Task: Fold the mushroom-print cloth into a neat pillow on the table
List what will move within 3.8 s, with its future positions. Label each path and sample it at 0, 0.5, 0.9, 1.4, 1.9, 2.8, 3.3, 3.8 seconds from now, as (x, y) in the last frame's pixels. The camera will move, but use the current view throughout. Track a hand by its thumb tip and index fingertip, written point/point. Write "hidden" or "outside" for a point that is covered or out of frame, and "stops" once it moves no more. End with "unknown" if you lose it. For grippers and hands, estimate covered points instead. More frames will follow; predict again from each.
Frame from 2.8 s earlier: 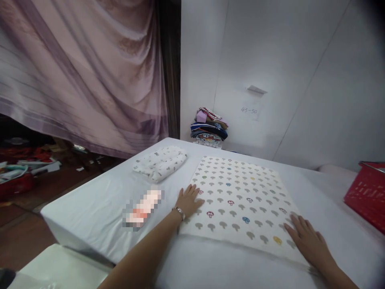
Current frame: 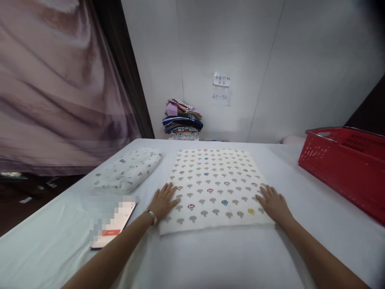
white mushroom-print cloth: (214, 183) (214, 183) (214, 183) (216, 184) (219, 184) (219, 197) (221, 214) (214, 192)
left hand: (178, 200)/(176, 188) (168, 240)/(171, 217) (167, 238)/(173, 224) (166, 234)/(174, 220) (159, 232)/(175, 220) (146, 250)/(158, 237) (148, 202)/(156, 202) unknown
right hand: (259, 198)/(261, 189) (268, 202)/(265, 195) (295, 226)/(285, 213) (295, 228)/(283, 215) (293, 222)/(279, 213) (312, 240)/(296, 229) (316, 210)/(309, 204) (258, 169)/(255, 168)

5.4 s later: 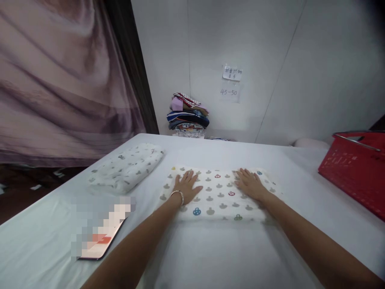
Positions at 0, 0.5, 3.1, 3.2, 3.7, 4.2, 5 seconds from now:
white mushroom-print cloth: (220, 193) (220, 193) (211, 192) (211, 192) (211, 197) (212, 208) (213, 212)
right hand: (236, 182)/(236, 173) (260, 192)/(261, 184) (266, 209)/(256, 214) (262, 208)/(255, 212) (256, 234)/(251, 219) (265, 249)/(258, 227) outside/(202, 287)

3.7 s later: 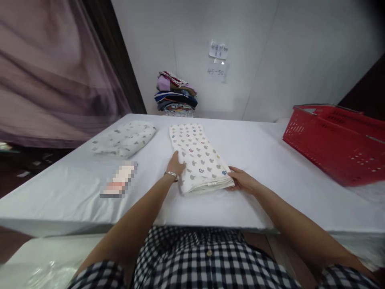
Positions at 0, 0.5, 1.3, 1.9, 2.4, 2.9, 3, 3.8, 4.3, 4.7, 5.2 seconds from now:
left hand: (185, 167)/(177, 153) (195, 198)/(194, 183) (191, 183)/(189, 192) (188, 193)/(188, 181) (184, 198)/(182, 192) (183, 195)/(185, 195) (183, 195)/(185, 195) (183, 196)/(186, 199) stops
right hand: (227, 173)/(226, 168) (232, 180)/(229, 169) (200, 203)/(190, 198) (191, 195)/(189, 194) (191, 193)/(191, 196) (190, 195)/(188, 195) (189, 197)/(187, 195) (188, 196)/(191, 197) (193, 193)/(193, 198) (189, 193)/(190, 194) (188, 195)/(188, 195)

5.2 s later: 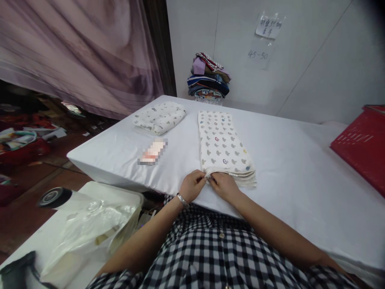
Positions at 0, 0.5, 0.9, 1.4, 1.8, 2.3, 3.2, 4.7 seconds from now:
left hand: (206, 178)/(208, 181) (206, 179)/(208, 181) (207, 183)/(210, 180) (209, 186)/(210, 180) (206, 183)/(208, 182) (207, 182)/(208, 184) (208, 179)/(207, 182) (207, 182)/(210, 177)
right hand: (210, 179)/(209, 179) (214, 182)/(213, 184) (212, 184)/(212, 186) (213, 186)/(212, 186) (216, 181)/(213, 184) (215, 180)/(212, 184) (216, 184)/(215, 186) (249, 171)/(255, 161)

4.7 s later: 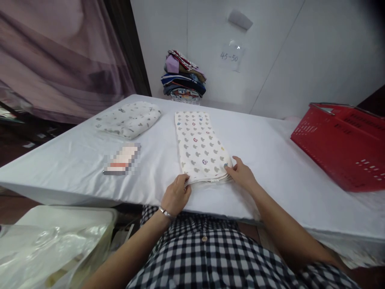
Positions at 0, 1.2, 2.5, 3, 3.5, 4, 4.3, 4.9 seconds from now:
left hand: (187, 186)/(189, 180) (183, 185)/(185, 176) (183, 185)/(185, 176) (184, 186)/(185, 177) (185, 187)/(188, 178) (184, 188)/(187, 175) (184, 193)/(190, 182) (192, 178)/(189, 180)
right hand: (227, 168)/(232, 158) (228, 164)/(234, 157) (229, 167)/(234, 177) (235, 175)/(234, 172) (232, 163)/(233, 165) (231, 171)/(232, 164) (229, 173)/(231, 163) (229, 174)/(234, 161)

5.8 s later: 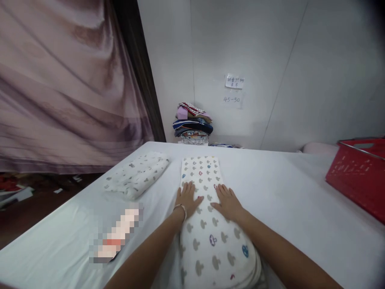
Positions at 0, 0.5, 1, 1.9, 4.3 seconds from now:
white mushroom-print cloth: (206, 205) (206, 205) (203, 197) (209, 211) (232, 152)
left hand: (203, 196)/(196, 185) (202, 180)/(195, 172) (197, 176)/(189, 170) unknown
right hand: (211, 202)/(215, 186) (213, 202)/(216, 186) (213, 202)/(216, 186) (258, 278)/(263, 248) (298, 164)/(297, 158)

